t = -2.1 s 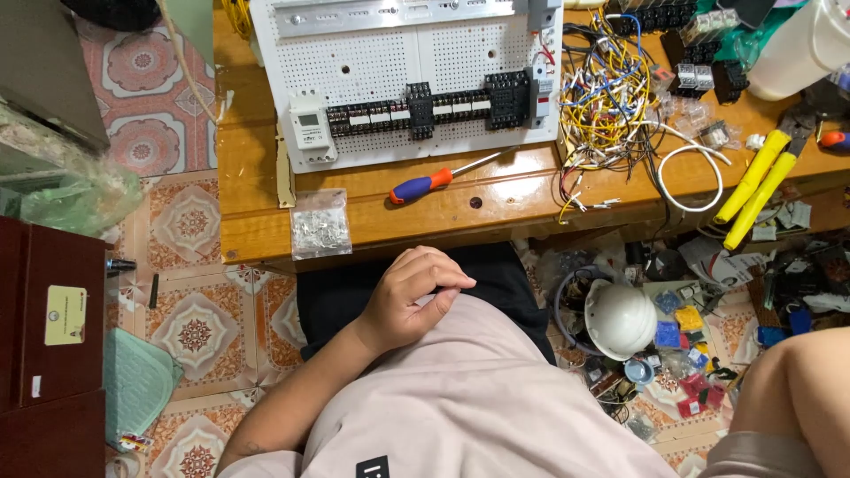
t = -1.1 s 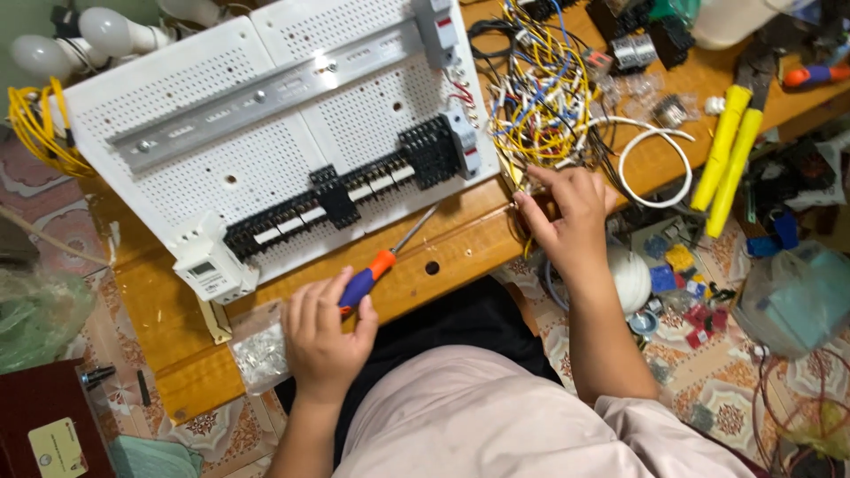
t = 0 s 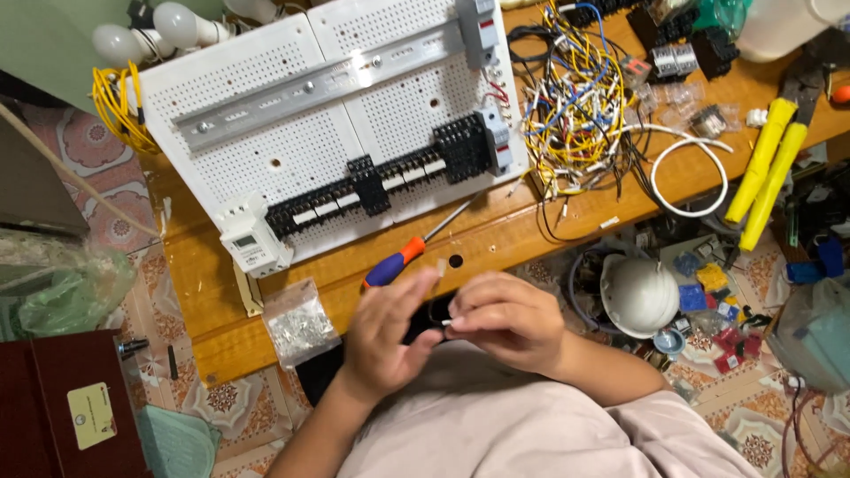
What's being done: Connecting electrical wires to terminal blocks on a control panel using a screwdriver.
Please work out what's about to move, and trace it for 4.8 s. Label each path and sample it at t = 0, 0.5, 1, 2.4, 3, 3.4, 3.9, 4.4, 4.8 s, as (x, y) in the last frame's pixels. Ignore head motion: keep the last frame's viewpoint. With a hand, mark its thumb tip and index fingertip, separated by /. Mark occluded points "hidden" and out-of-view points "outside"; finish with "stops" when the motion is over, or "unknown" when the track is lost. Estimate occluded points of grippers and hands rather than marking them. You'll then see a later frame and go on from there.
blue and orange screwdriver: (413, 248) (413, 248) (413, 248) (414, 250) (466, 210) (524, 214) (539, 183) (558, 181) (573, 180)
short black wire with white ferrules: (433, 309) (492, 312) hidden (514, 246) (503, 234) (499, 230) hidden hidden hidden
left hand: (437, 333)/(430, 281) (493, 306)/(502, 336) (487, 320)/(505, 330) (404, 291)/(403, 265) (455, 251)/(452, 218) (527, 244)/(579, 220) (543, 225)/(627, 197) (604, 202)/(571, 219) (588, 221)/(610, 198)
right hand: (449, 327)/(452, 328) (493, 300)/(493, 274) (490, 310)/(481, 310) (507, 218)/(502, 212) (500, 204)/(494, 200) (500, 205)/(490, 208) (505, 213)/(502, 223) (527, 206)/(528, 221) (527, 212)/(520, 188)

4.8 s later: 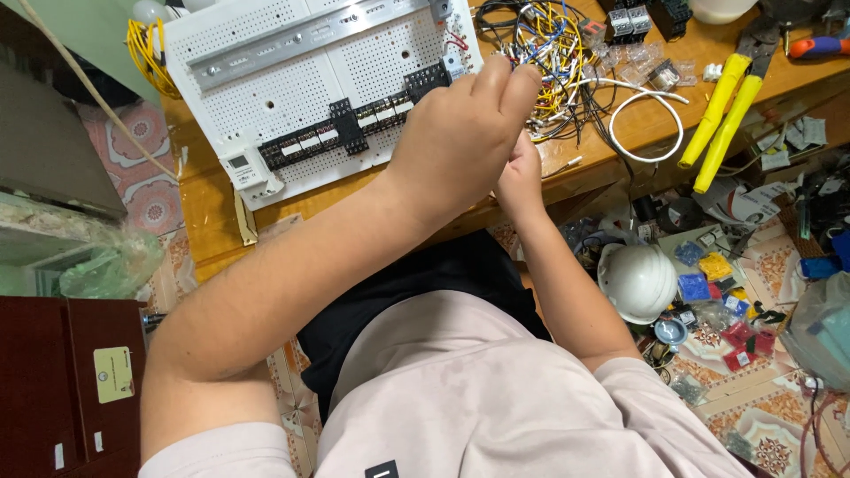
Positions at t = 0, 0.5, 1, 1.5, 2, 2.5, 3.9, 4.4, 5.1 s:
blue and orange screwdriver: (508, 93) (524, 94) hidden hidden hidden hidden hidden hidden (519, 79)
short black wire with white ferrules: hidden hidden hidden hidden (482, 205) (477, 188) (459, 178) (463, 174) (445, 183)
left hand: (513, 119)/(523, 89) (529, 103)/(506, 74) (519, 103)/(537, 70) (545, 112)/(508, 69) (540, 97)/(508, 54) (514, 77)/(495, 69) (516, 86)/(513, 54) (513, 86)/(512, 55) (532, 87)/(537, 35)
right hand: (486, 142)/(482, 126) (451, 148)/(443, 136) (439, 185)/(426, 181) (440, 282)/(432, 260) (483, 160)/(481, 179) (478, 148)/(476, 157) (470, 150)/(481, 182) (470, 147)/(497, 170) (474, 151)/(495, 171)

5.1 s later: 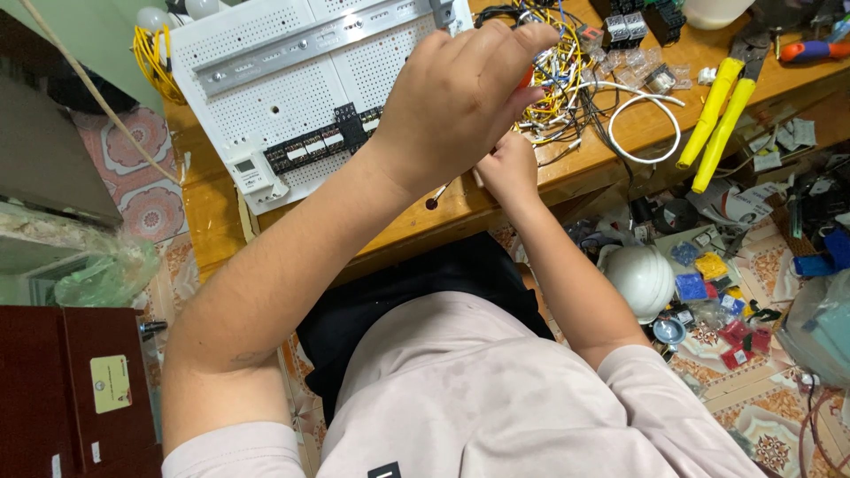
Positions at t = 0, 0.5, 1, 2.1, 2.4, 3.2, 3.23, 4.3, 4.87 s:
blue and orange screwdriver: (526, 80) hidden hidden hidden (360, 179) (351, 203) (350, 203) (355, 197) (356, 193)
short black wire with white ferrules: (449, 183) (458, 177) (454, 179) (457, 180) (464, 164) (469, 134) stops
left hand: (539, 87)/(546, 36) (536, 86)/(542, 56) (534, 96)/(550, 52) (498, 101)/(510, 70) (308, 186)/(294, 158) (313, 213)/(302, 201) (313, 213)/(302, 201) (318, 206)/(312, 196) (322, 202)/(323, 187)
right hand: (477, 151)/(498, 170) (475, 141)/(495, 165) (476, 145)/(493, 166) (474, 139)/(488, 158) (473, 148)/(473, 131) (435, 158)/(430, 148) (434, 156)/(430, 147) (436, 152)/(429, 147) (449, 148)/(441, 140)

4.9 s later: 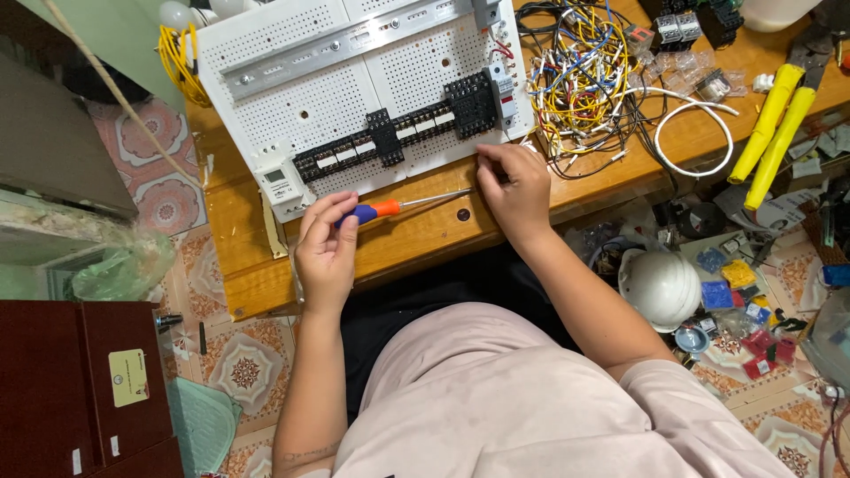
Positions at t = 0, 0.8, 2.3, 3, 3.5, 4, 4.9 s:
blue and orange screwdriver: (388, 207) (396, 215) (494, 123) (533, 91) (541, 80) hidden hidden
left hand: (352, 216)/(354, 200) (373, 226)/(356, 210) (486, 134)/(491, 90) (523, 96)/(558, 66) (533, 106)/(570, 76) (581, 162)/(547, 129) (559, 84)/(554, 32)
right hand: (483, 159)/(476, 151) (485, 162)/(482, 142) (493, 154)/(496, 157) (490, 152)/(494, 157) (497, 162)/(507, 178) (499, 156)/(505, 156) (495, 154)/(504, 158)

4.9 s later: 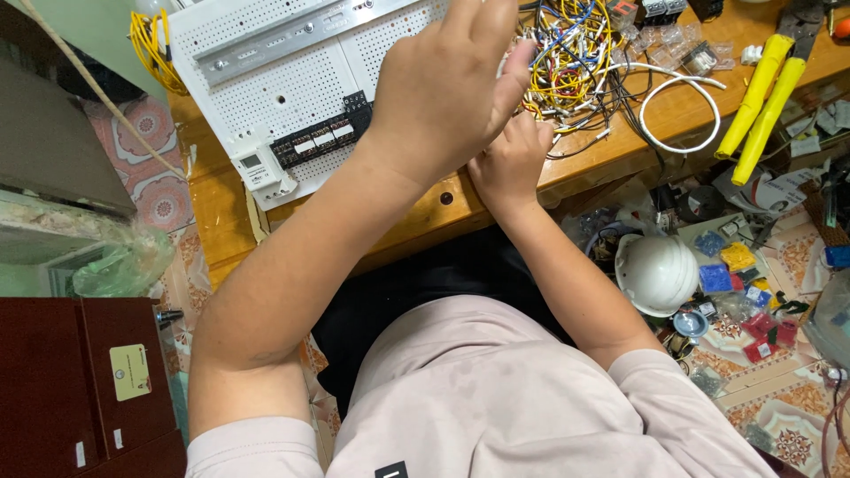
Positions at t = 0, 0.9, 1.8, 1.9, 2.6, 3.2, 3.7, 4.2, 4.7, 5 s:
left hand: (528, 53)/outside (566, 110)/(541, 68) (533, 93)/(530, 44) (531, 91)/(535, 30) (534, 98)/(572, 37) (528, 62)/(535, 9) (514, 86)/(552, 0) (531, 95)/(568, 43) (524, 114)/(562, 92) (506, 119)/(548, 69)
right hand: (478, 134)/(486, 138) (471, 136)/(481, 137) (472, 127)/(482, 123) (471, 128)/(481, 124) (478, 134)/(489, 126) (479, 129)/(490, 118) (482, 129)/(493, 117) (479, 125)/(503, 90) (478, 126)/(492, 107) (478, 126)/(485, 117)

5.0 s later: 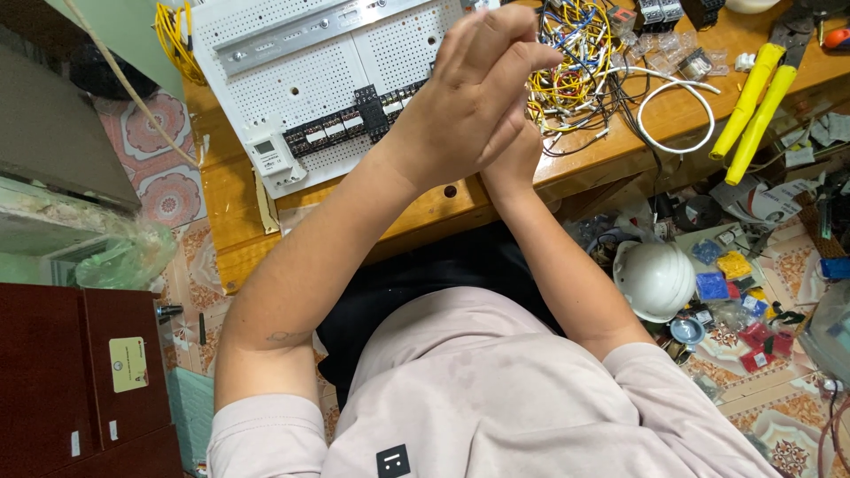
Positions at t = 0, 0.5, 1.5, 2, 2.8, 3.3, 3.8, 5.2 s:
blue and orange screwdriver: hidden hidden (517, 104) (509, 101) (494, 96) (487, 97) (498, 119) (387, 260)
left hand: (514, 108)/(554, 60) (500, 104)/(549, 51) (520, 117)/(528, 63) (516, 108)/(524, 71) (488, 101)/(536, 81) (498, 98)/(529, 83) (496, 133)/(498, 97) (369, 256)/(366, 241)
right hand: (485, 123)/(491, 115) (496, 108)/(488, 101) (486, 120)/(495, 116) (487, 113)/(495, 89) (484, 118)/(492, 95) (485, 118)/(491, 107) (483, 121)/(490, 103) (484, 252)/(462, 256)

